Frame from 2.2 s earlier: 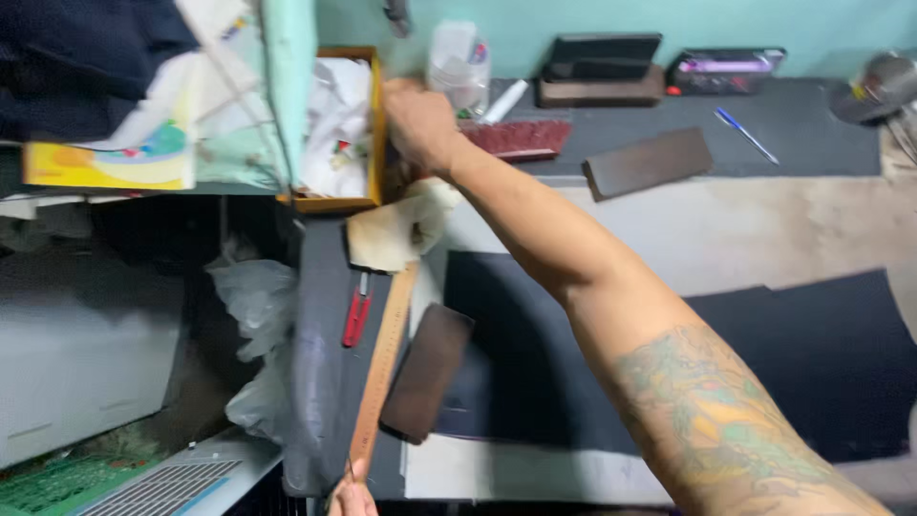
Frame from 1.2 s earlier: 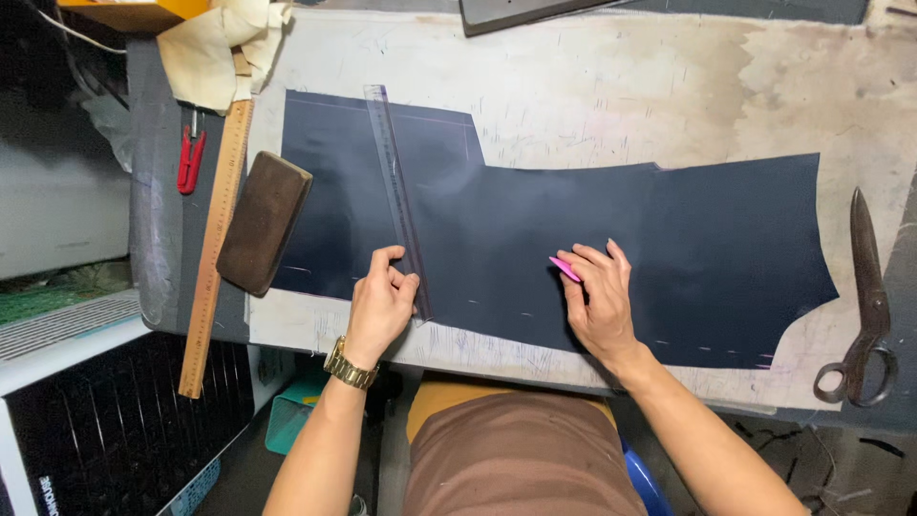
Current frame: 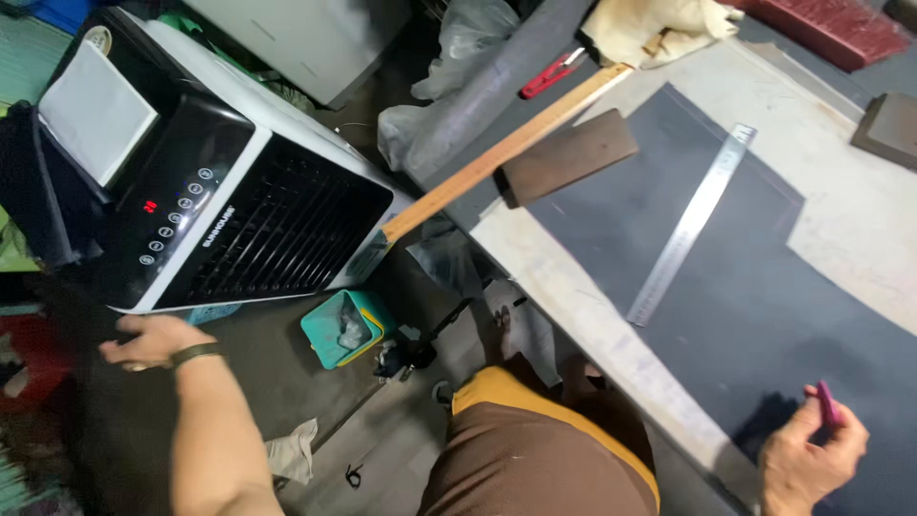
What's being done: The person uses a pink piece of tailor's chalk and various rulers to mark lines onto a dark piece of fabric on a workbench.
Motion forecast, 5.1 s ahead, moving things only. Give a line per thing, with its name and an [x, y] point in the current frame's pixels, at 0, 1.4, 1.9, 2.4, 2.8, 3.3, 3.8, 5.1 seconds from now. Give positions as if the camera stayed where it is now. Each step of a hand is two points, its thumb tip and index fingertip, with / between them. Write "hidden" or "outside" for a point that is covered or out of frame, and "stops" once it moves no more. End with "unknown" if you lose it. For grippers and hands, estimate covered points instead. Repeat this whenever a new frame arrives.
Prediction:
pink tailor's chalk: [827, 404] [776, 433] [814, 428] [853, 382] [871, 361] [799, 243] [803, 241] [807, 243]
clear plastic ruler: [691, 225] [691, 225] [691, 225] [692, 240] [695, 245] [734, 238] [743, 235] [744, 234]
black and white air cooler: [215, 193] [314, 207] stops
right hand: [817, 400]/[825, 403] [767, 425]/[772, 427] [807, 427]/[814, 424] [844, 378]/[855, 370] [860, 355]/[863, 351] [802, 247]/[794, 236] [806, 245]/[806, 244] [810, 245]/[812, 245]

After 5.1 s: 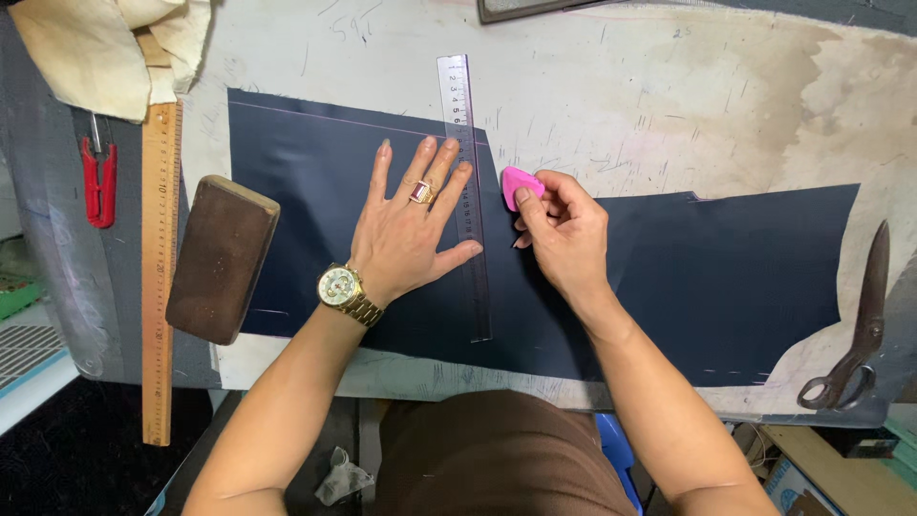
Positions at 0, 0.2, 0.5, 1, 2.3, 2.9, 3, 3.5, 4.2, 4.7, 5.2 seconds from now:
pink tailor's chalk: [520, 186] [519, 186] [520, 187] [518, 183] [560, 260] [525, 165] [501, 163] [496, 142] [499, 136] [572, 196] [576, 244]
clear plastic ruler: [466, 199] [466, 199] [466, 201] [466, 200] [455, 225] [493, 214] [492, 213] [488, 208] stops
left hand: [485, 246]/[471, 165] [485, 246]/[471, 165] [485, 246]/[472, 166] [485, 245]/[471, 166] [478, 254]/[448, 190] [508, 261]/[495, 223] [516, 257]/[502, 217] [514, 256]/[504, 213] [516, 255]/[504, 213] [510, 270]/[510, 245] [528, 272]/[524, 254]
right hand: [523, 193]/[527, 181] [524, 194]/[529, 181] [522, 195]/[528, 181] [519, 192]/[526, 177] [563, 271]/[568, 264] [527, 179]/[533, 179] [511, 170]/[512, 175] [501, 151]/[507, 163] [506, 139]/[510, 151] [567, 204]/[574, 205] [576, 255]/[574, 256]

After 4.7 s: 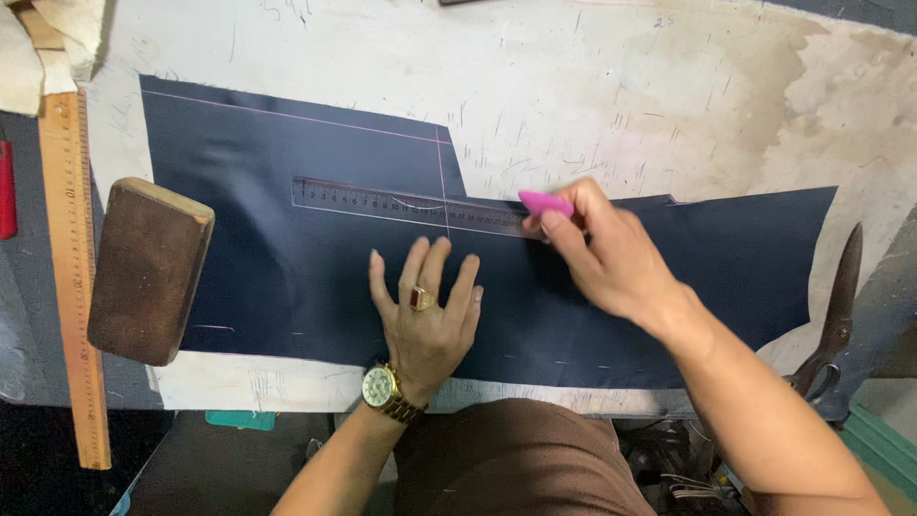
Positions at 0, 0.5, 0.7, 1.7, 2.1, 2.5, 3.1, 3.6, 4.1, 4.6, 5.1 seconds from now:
pink tailor's chalk: [543, 204] [547, 252] [602, 236] [681, 237] [669, 234] [686, 233] [682, 230] [676, 229] stops
clear plastic ruler: [449, 212] [449, 212] [452, 212] [463, 233] [458, 232] [481, 222] [486, 214] [480, 212] stops
left hand: [477, 280]/[477, 253] [496, 281]/[492, 263] [469, 263]/[464, 243] [502, 301]/[503, 285] [520, 287]/[517, 272] [380, 242]/[365, 222] [372, 232]/[357, 209] [466, 257]/[466, 226] stops
right hand: [537, 213]/[545, 213] [547, 264]/[546, 264] [603, 248]/[599, 248] [687, 247]/[675, 256] [675, 244]/[666, 246] [688, 241]/[680, 243] [684, 238]/[675, 238] [678, 238]/[669, 238] stops

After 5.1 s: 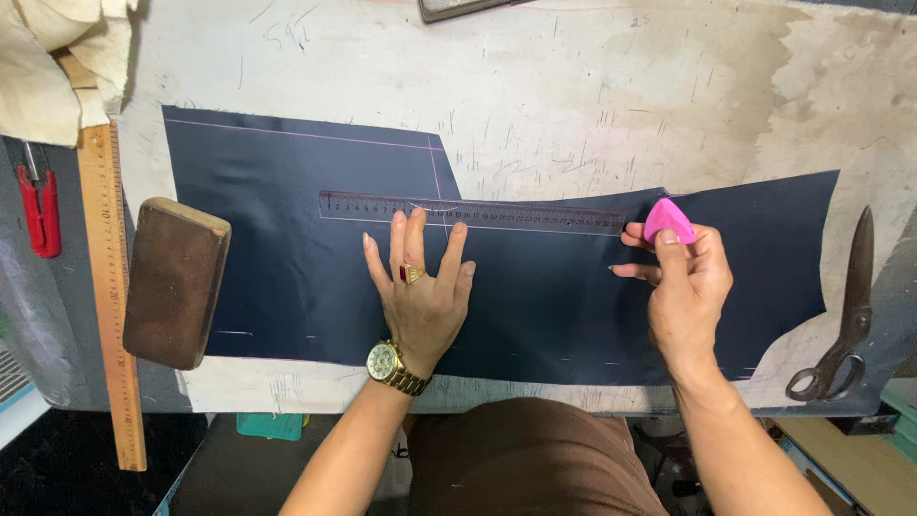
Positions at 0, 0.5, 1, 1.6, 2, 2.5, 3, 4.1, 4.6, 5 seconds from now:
pink tailor's chalk: [666, 221] [666, 222] [666, 222] [664, 217] [443, 196] [405, 190] [616, 198] [576, 368] [565, 342] [505, 294]
clear plastic ruler: [473, 214] [471, 213] [472, 213] [468, 215] [462, 214] [436, 212] [469, 217] [364, 314] [301, 381] [304, 214]
left hand: [470, 261]/[463, 226] [470, 259]/[461, 226] [470, 260]/[461, 226] [467, 256]/[460, 225] [464, 255]/[456, 226] [459, 253]/[453, 225] [439, 251]/[434, 232] [236, 225]/[229, 222] [290, 280]/[292, 260] [303, 223]/[321, 190]
right hand: [667, 230]/[660, 231] [668, 228]/[659, 231] [667, 229]/[660, 230] [659, 225]/[653, 229] [457, 207]/[445, 190] [416, 198]/[405, 184] [617, 209]/[613, 215] [586, 363]/[574, 369] [562, 348]/[553, 341] [504, 296]/[494, 286]

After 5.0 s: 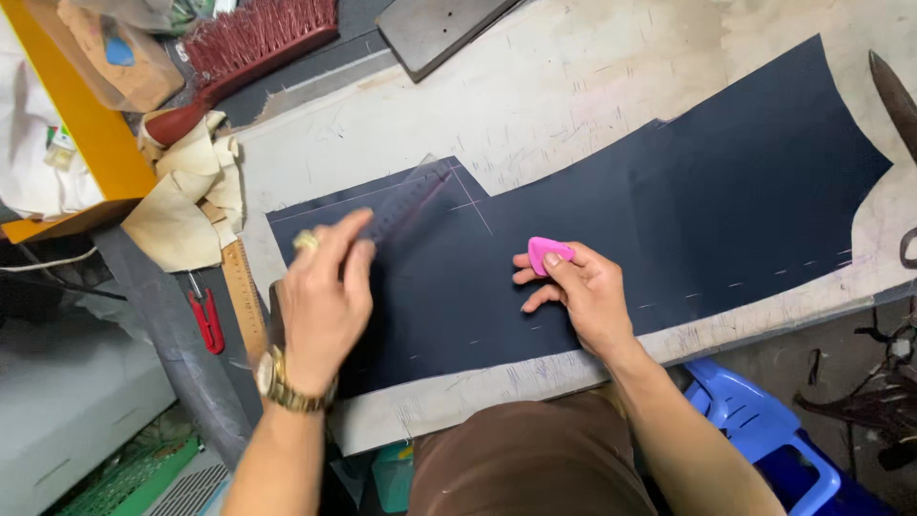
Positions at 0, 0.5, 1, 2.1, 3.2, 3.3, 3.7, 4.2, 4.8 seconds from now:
pink tailor's chalk: [547, 254] [506, 220] [492, 213] [462, 196] [534, 221] [539, 218] [523, 208] [519, 183] [493, 172]
clear plastic ruler: [370, 238] [362, 220] [352, 225] [344, 222] [461, 251] [463, 248] [463, 242] stops
left hand: [371, 245]/[376, 216] [382, 214]/[389, 195] [382, 214]/[389, 197] [382, 213]/[391, 195] [455, 227]/[410, 194] [475, 240]/[441, 204] [484, 247]/[449, 199] stops
right hand: [546, 255]/[536, 252] [506, 226]/[502, 216] [494, 220]/[496, 209] [466, 203]/[466, 203] [538, 226]/[539, 228] [543, 222]/[543, 220] [530, 209]/[530, 204] [525, 186]/[527, 171] [499, 176]/[503, 157]

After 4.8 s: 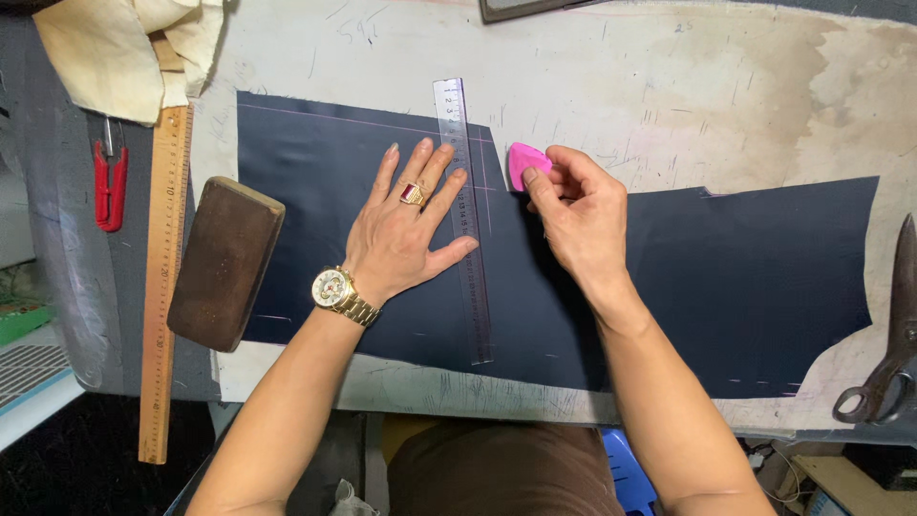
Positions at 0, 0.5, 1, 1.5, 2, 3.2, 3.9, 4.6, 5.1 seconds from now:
pink tailor's chalk: [526, 163] [483, 124] [488, 223] [575, 264] [593, 283] [841, 394] [827, 384] [788, 403] [802, 370]
clear plastic ruler: [466, 222] [460, 221] [460, 226] [460, 292] [470, 327] outside outside stops
left hand: [479, 237]/[467, 170] [478, 236]/[465, 170] [480, 239]/[466, 172] [466, 289]/[460, 230] [474, 333]/[453, 313] [316, 18]/[304, 55] [262, 159]/[263, 137] [158, 226]/[158, 245] [168, 319]/[144, 314]
right hand: [530, 171]/[543, 153] [488, 134]/[493, 114] [494, 231]/[496, 218] [580, 278]/[581, 273] [591, 292]/[592, 297] [843, 397]/[836, 382] [823, 386]/[823, 380] [785, 403]/[792, 402] [804, 374]/[806, 365]

